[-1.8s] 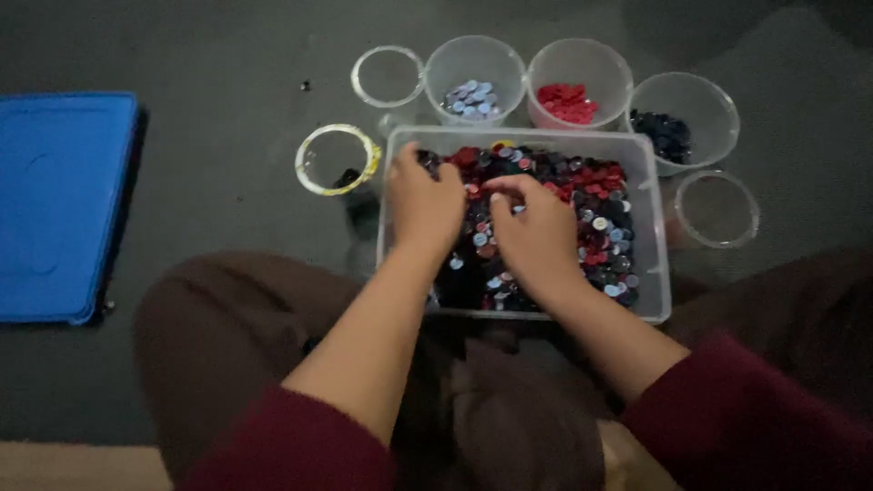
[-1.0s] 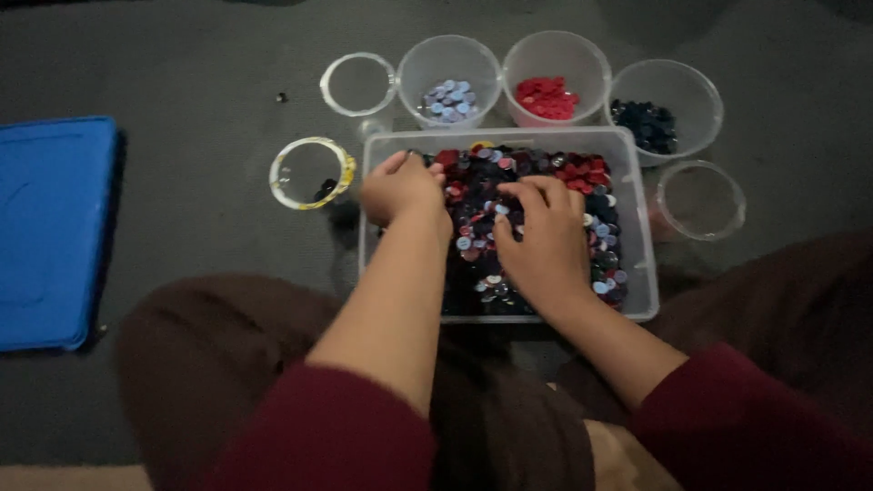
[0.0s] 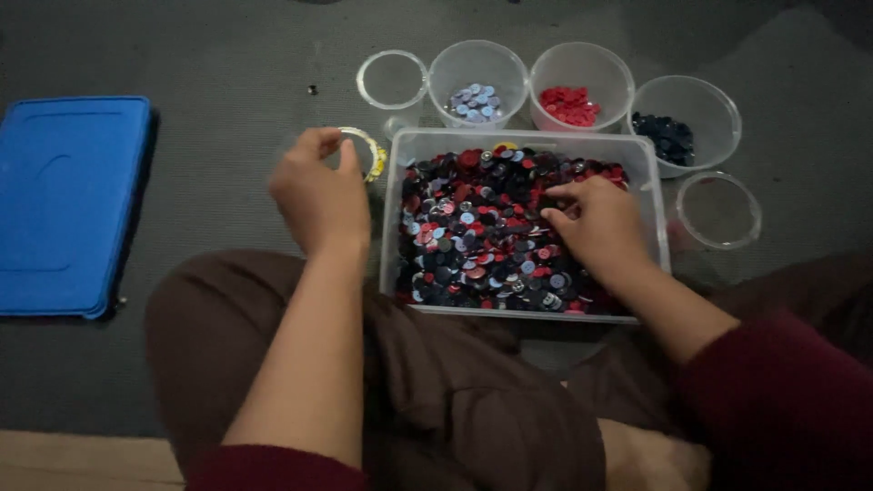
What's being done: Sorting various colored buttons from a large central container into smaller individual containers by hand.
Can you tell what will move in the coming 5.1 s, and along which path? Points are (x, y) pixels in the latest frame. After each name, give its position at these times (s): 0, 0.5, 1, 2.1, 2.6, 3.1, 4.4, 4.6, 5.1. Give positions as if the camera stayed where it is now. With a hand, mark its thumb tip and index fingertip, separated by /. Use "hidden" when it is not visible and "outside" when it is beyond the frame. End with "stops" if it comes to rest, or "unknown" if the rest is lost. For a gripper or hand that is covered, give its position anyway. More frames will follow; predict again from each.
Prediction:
small black button: hidden (532, 204) (497, 216) (510, 216) hidden hidden hidden hidden hidden
left hand: (345, 152)/(339, 142) (481, 209)/(477, 187) (480, 226)/(488, 215) (492, 225)/(498, 218) (344, 162)/(325, 164) (490, 220)/(475, 175) (492, 229)/(489, 210) (493, 223)/(491, 204) (519, 229)/(519, 217)
right hand: (553, 216)/(550, 198) (527, 221)/(529, 208) (519, 231)/(506, 219) (508, 236)/(510, 215) (524, 235)/(551, 203) (506, 273)/(496, 243) (586, 225)/(581, 207) (577, 226)/(569, 212) (537, 240)/(539, 206)

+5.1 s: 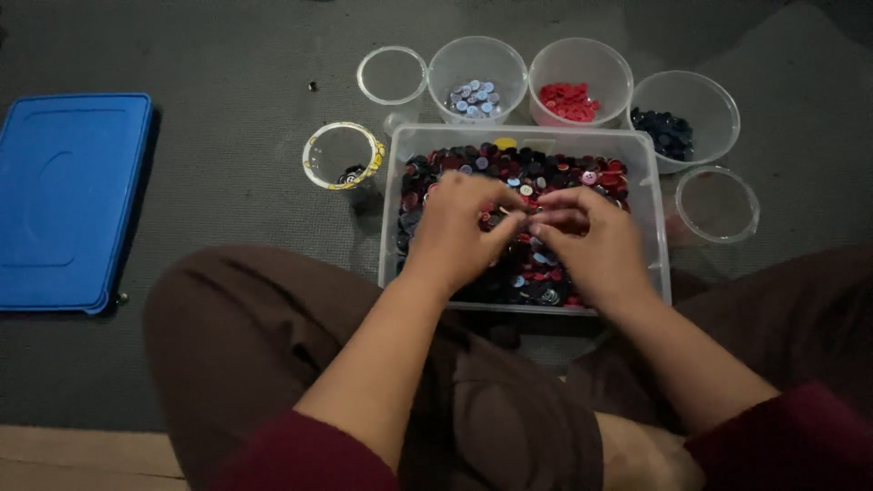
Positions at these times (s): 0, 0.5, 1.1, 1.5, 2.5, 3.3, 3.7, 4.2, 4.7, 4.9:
left hand: (515, 223)/(515, 211) (355, 162)/(336, 161) (509, 235)/(514, 219) (479, 184)/(474, 193) (472, 180)/(468, 189) (505, 206)/(503, 201) (352, 151)/(330, 135) (502, 213)/(496, 224) (515, 256)/(500, 290) (509, 263)/(508, 267)
right hand: (534, 235)/(536, 201) (568, 204)/(569, 188) (521, 226)/(526, 207) (542, 245)/(542, 217) (596, 261)/(574, 259) (541, 230)/(547, 203) (577, 271)/(552, 279) (582, 225)/(542, 202) (608, 294)/(566, 309) (600, 272)/(555, 274)

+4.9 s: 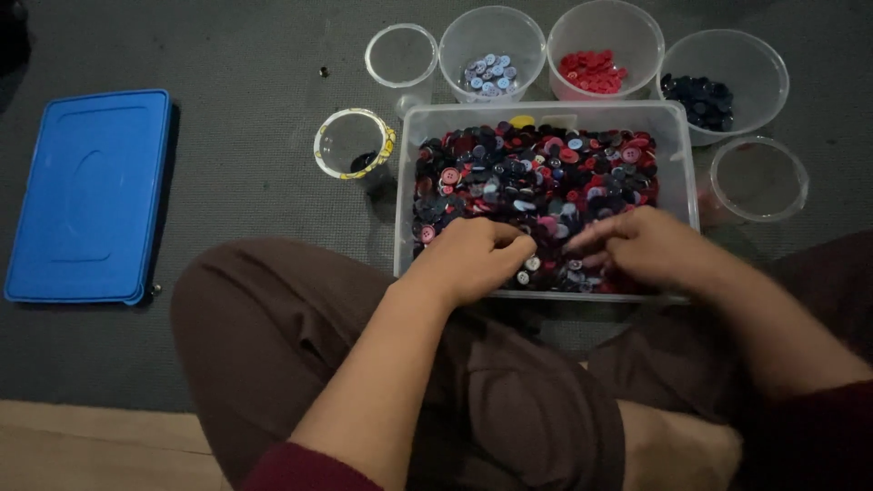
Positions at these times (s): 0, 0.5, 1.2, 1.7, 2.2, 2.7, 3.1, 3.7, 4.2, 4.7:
small black button: hidden (569, 228) (552, 229) (370, 139) hidden hidden hidden hidden hidden hidden
handful of mixed buttons: hidden hidden hidden hidden hidden hidden hidden (516, 231) (505, 179) hidden
left hand: (522, 248)/(523, 252) (526, 242)/(522, 252) (553, 249)/(549, 235) (379, 150)/(364, 144) (463, 162)/(449, 148) (492, 188)/(493, 180) (369, 163)/(329, 139) (495, 241)/(455, 190) (460, 173)/(449, 155) (442, 184)/(446, 151)
right hand: (622, 253)/(575, 256) (578, 244)/(581, 227) (562, 237)/(565, 223) (552, 235)/(550, 216) (529, 226)/(532, 211) (549, 235)/(547, 216) (580, 245)/(577, 227) (534, 263)/(561, 222) (536, 197)/(543, 173) (613, 214)/(599, 193)

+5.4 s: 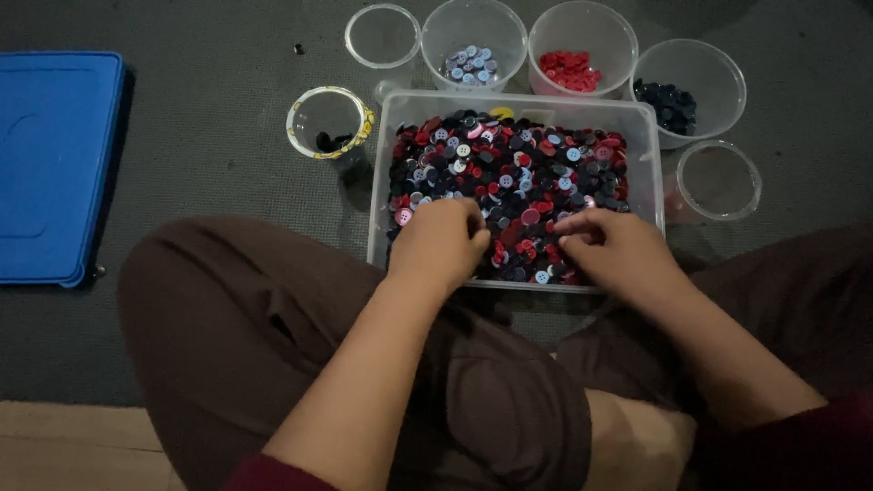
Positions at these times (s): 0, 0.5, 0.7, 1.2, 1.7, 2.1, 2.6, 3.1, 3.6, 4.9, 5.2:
handful of mixed buttons: hidden hidden hidden (512, 252) (519, 204) (526, 208) hidden hidden hidden hidden hidden
left hand: (480, 236)/(479, 233) (434, 201)/(422, 176) (458, 235)/(414, 201) (487, 266)/(428, 217) (511, 214)/(478, 189) (480, 201)/(470, 180) (472, 224)/(461, 196) (447, 227)/(430, 202) (403, 204)/(414, 188) (481, 236)/(484, 236) (324, 97)/(330, 101)
right hand: (565, 246)/(560, 234) (582, 251)/(575, 243) (626, 253)/(612, 247) (544, 272)/(551, 261) (542, 224)/(552, 207) (567, 228)/(558, 195) (575, 247)/(554, 207) (611, 247)/(587, 217) (590, 250)/(573, 227) (498, 252)/(497, 223) (499, 273)/(485, 261)

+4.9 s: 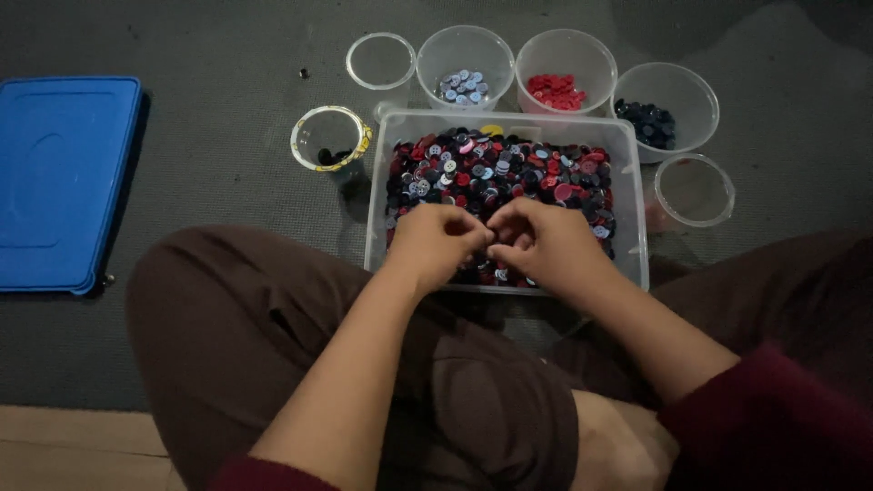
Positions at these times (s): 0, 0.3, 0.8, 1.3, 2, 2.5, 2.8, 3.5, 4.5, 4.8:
left hand: (481, 240)/(484, 240) (339, 109)/(345, 112) (452, 205)/(444, 205) (479, 233)/(486, 221) (447, 256)/(442, 259) (474, 229)/(466, 204) (425, 187)/(424, 174) (452, 245)/(466, 237) (365, 144)/(356, 141) (417, 152)/(375, 138)
right hand: (498, 256)/(497, 229) (498, 276)/(485, 265) (485, 278)/(475, 273) (513, 239)/(502, 220) (530, 260)/(506, 256) (514, 245)/(491, 199) (586, 213)/(559, 174) (581, 249)/(549, 235) (468, 226)/(467, 210) (487, 241)/(490, 230)

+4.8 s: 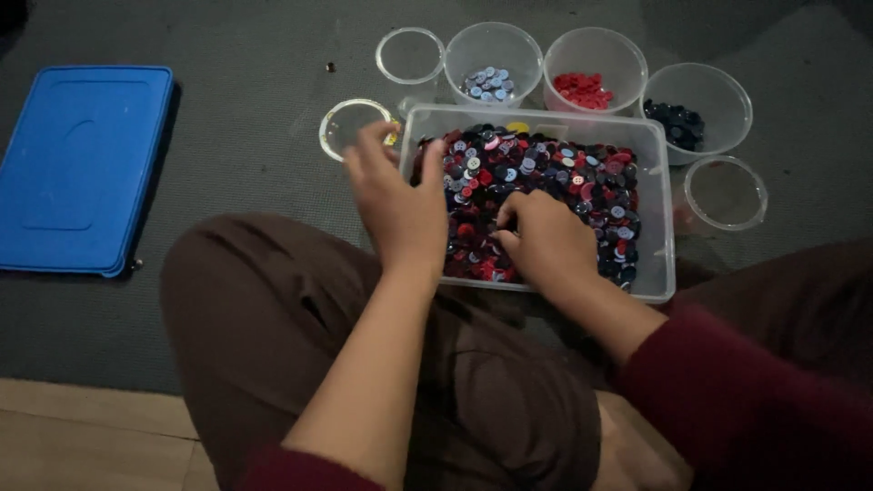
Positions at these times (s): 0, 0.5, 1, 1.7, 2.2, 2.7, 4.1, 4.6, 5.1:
handful of mixed buttons: hidden hidden hidden hidden (539, 241) (535, 197) hidden hidden hidden
left hand: (438, 149)/(396, 133) (500, 221)/(503, 212) (375, 133)/(347, 117) (449, 229)/(428, 230) (543, 261)/(470, 231) (519, 192)/(493, 172) (419, 199)/(424, 191) (452, 221)/(459, 212) (446, 216)/(433, 209)
right hand: (504, 239)/(507, 229) (524, 245)/(522, 219) (545, 234)/(545, 214) (635, 256)/(638, 248) (530, 278)/(556, 264) (557, 199)/(561, 205) (595, 280)/(577, 273) stops

